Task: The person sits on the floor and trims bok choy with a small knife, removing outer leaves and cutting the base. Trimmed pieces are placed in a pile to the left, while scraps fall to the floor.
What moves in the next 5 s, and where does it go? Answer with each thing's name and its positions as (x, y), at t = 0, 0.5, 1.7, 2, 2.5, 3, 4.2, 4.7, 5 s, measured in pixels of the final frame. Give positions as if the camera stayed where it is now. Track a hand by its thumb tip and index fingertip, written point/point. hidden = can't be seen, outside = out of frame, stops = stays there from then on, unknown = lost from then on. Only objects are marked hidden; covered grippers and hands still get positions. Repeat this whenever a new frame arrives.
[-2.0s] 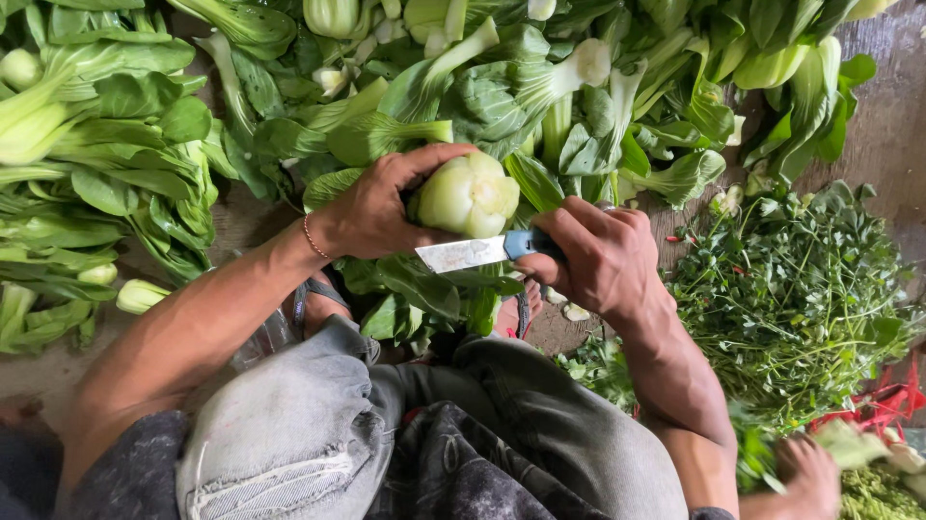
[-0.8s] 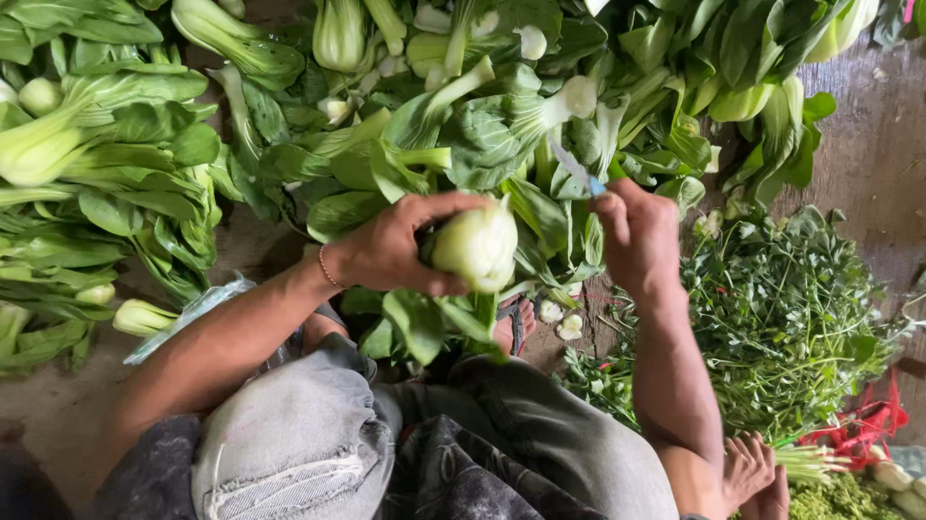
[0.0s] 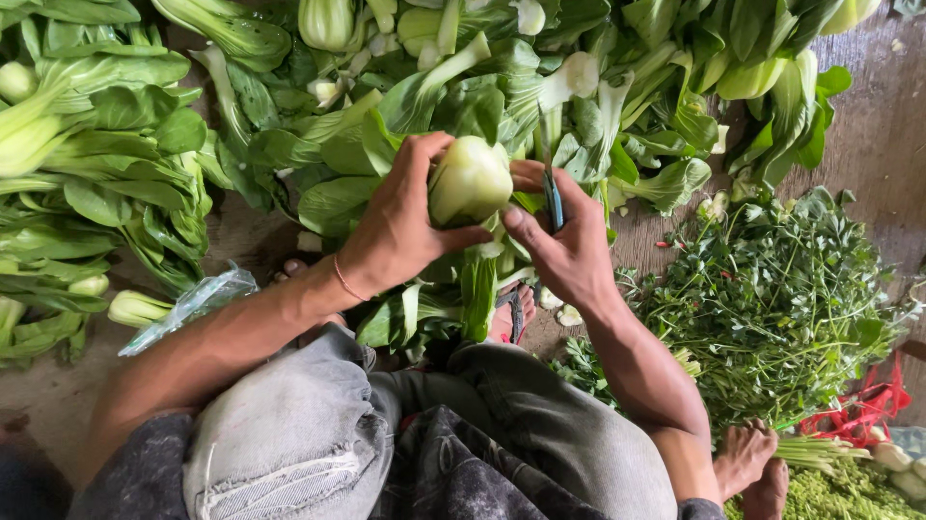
small knife with blue handle: (550, 181) (560, 181) (482, 241) (476, 252) (487, 238) (567, 183) (536, 180) (562, 160) (569, 143)
slim bok choy head: (469, 185) (466, 200) (443, 208) (441, 225) (437, 239) (441, 247) (505, 190) (86, 35) (84, 111)
left hand: (486, 240)/(449, 141) (475, 242)/(461, 161) (451, 271)/(458, 191) (447, 283)/(456, 203) (438, 280)/(452, 209) (453, 306)/(466, 227) (484, 294)/(487, 203) outside unknown
right hand: (502, 214)/(514, 168) (492, 227)/(509, 182) (486, 254)/(518, 234) (477, 266)/(513, 243) (485, 250)/(539, 244) (573, 188)/(596, 221) (504, 214)/(516, 178) (528, 199)/(536, 163) (539, 178)/(543, 143)

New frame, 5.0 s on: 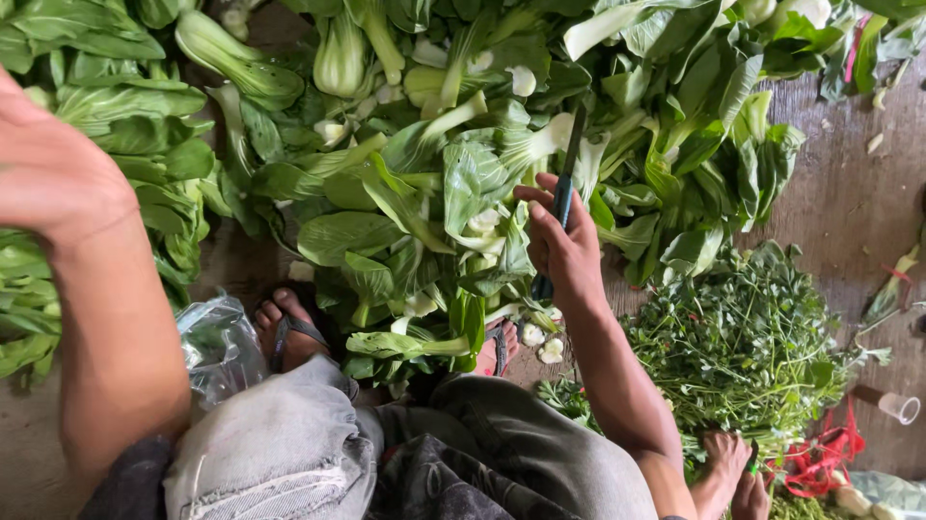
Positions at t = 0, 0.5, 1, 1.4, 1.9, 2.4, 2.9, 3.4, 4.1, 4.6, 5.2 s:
small knife with blue handle: (566, 179) (565, 130) (552, 145) (569, 158) (545, 222) (539, 220) (494, 242) (480, 251) (484, 263) (523, 223) (485, 267)
slim bok choy head: (103, 124) (79, 231) stops
large plump bok choy head: (342, 55) (342, 55) (333, 30) (294, 19) (484, 224) (471, 219) (457, 200) (453, 209) (445, 240) (446, 298) (446, 229)
right hand: (538, 209)/(542, 179) (544, 147)/(547, 122) (533, 166)/(530, 145) (547, 179)/(549, 154) (493, 275)/(517, 195) (523, 242)/(511, 205) (494, 253)/(516, 235) (479, 265)/(504, 242) (482, 283)/(505, 254) (517, 242)/(526, 230) (487, 284)/(504, 258)

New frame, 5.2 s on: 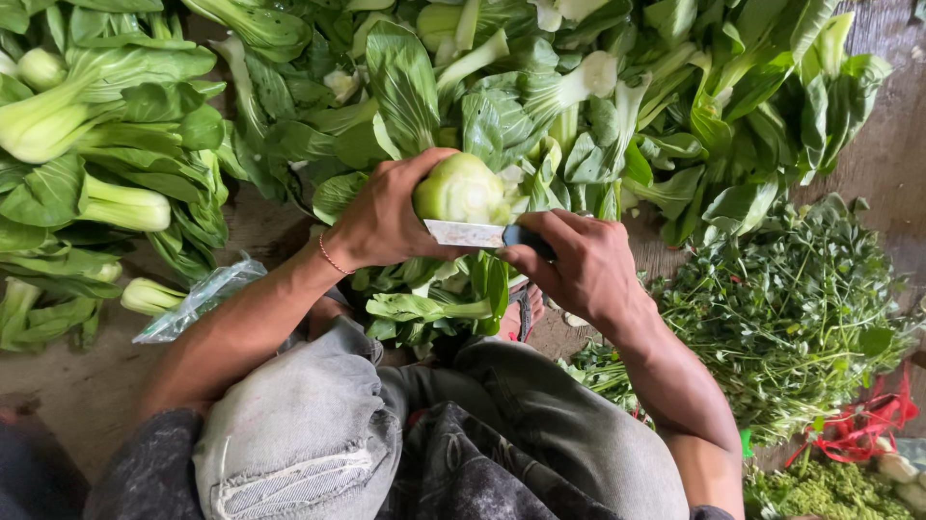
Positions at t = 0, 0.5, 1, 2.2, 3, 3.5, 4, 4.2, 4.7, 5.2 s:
small knife with blue handle: (503, 237) (491, 240) (493, 228) (576, 185) (519, 226) (571, 188) (591, 185) (585, 194) (559, 212) (586, 189)
large plump bok choy head: (462, 195) (462, 191) (456, 183) (454, 255) (459, 237) (512, 244) (532, 216) (523, 208) (509, 221) (532, 243)
left hand: (470, 252)/(465, 161) (476, 248)/(458, 152) (471, 254)/(461, 161) (457, 314)/(480, 232) (461, 305)/(475, 203) (472, 220)/(492, 188) (488, 218)/(502, 146) (490, 280)/(503, 154) (492, 267)/(455, 195) (489, 235)/(421, 94)
right hand: (506, 255)/(525, 226) (490, 259)/(514, 228) (490, 241)/(512, 216) (575, 196)/(594, 190) (527, 230)/(545, 216) (569, 211)/(513, 200) (572, 200)/(549, 165) (541, 247)/(546, 172) (511, 257)/(537, 178) (574, 238)/(550, 186)

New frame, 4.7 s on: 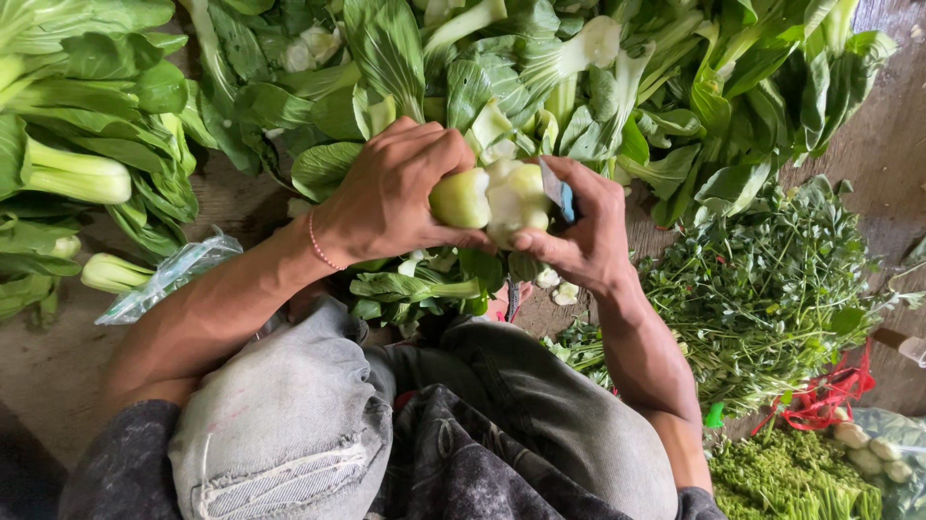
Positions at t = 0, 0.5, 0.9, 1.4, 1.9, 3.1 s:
small knife with blue handle: (561, 194) (591, 169) (539, 177) (491, 229) (486, 230) (581, 166)
large plump bok choy head: (509, 202) (532, 225) (473, 195) (462, 177) (460, 192) (509, 205)
left hand: (490, 250)/(453, 173) (489, 218)/(420, 60) (485, 268)/(499, 151) (492, 231)/(462, 141) (493, 240)/(460, 152) (495, 222)/(510, 119)
right hand: (510, 240)/(538, 156) (578, 222)/(551, 164) (504, 208)/(530, 163) (482, 241)/(522, 226) (476, 247)/(529, 230) (551, 198)/(539, 164)

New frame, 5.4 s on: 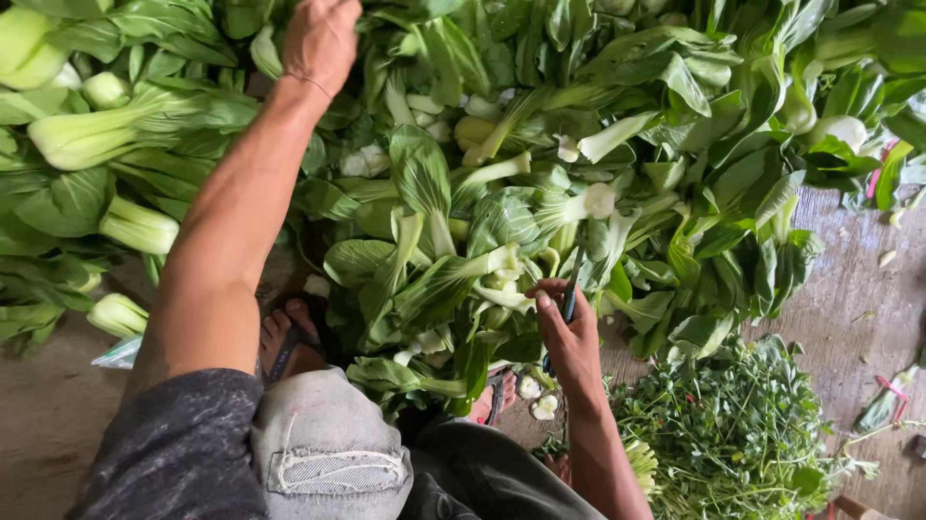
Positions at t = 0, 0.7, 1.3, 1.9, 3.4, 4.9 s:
small knife with blue handle: (573, 285) (619, 289) (520, 164) (531, 248) (454, 338) (518, 313)
pale green bok choy head: hidden (467, 167) (479, 189) (472, 269) (430, 307) (455, 297)
leafy bok choy head: hidden (391, 180) (379, 168) (275, 178) stops
right hand: (542, 297)/(537, 288) (582, 289)/(583, 279) (476, 200)/(505, 173) (490, 293)/(493, 240) (441, 355)/(504, 327) (461, 333)/(498, 281)

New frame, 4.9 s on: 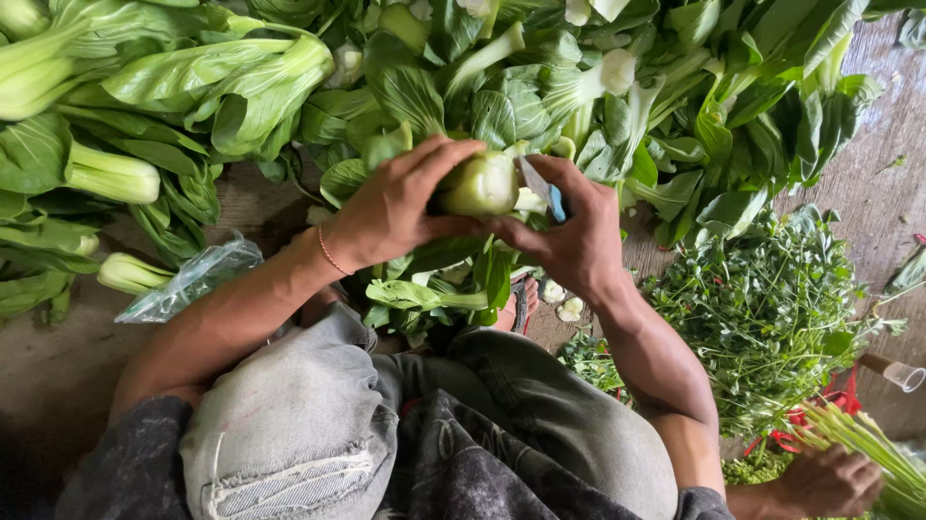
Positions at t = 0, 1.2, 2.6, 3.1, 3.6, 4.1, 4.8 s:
small knife with blue handle: (550, 194) (583, 162) (612, 136) (585, 155) (560, 178) (551, 194) (568, 164)
pale green bok choy head: (479, 186) (512, 171) (455, 187) hidden hidden hidden hidden
leafy bok choy head: (258, 84) (258, 84) (258, 84) (258, 84) (320, 33) (487, 179) (493, 199)
left hand: (485, 240)/(484, 146) (481, 256)/(466, 229) (467, 154)/(478, 173) (323, 43)/outside (359, 82)/outside (505, 243)/(472, 121) (506, 249)/(487, 156)
right hand: (490, 226)/(524, 162) (524, 188)/(541, 159) (574, 164)/(591, 124) (547, 177)/(558, 140) (540, 192)/(540, 167) (497, 238)/(531, 158) (540, 169)/(522, 167)

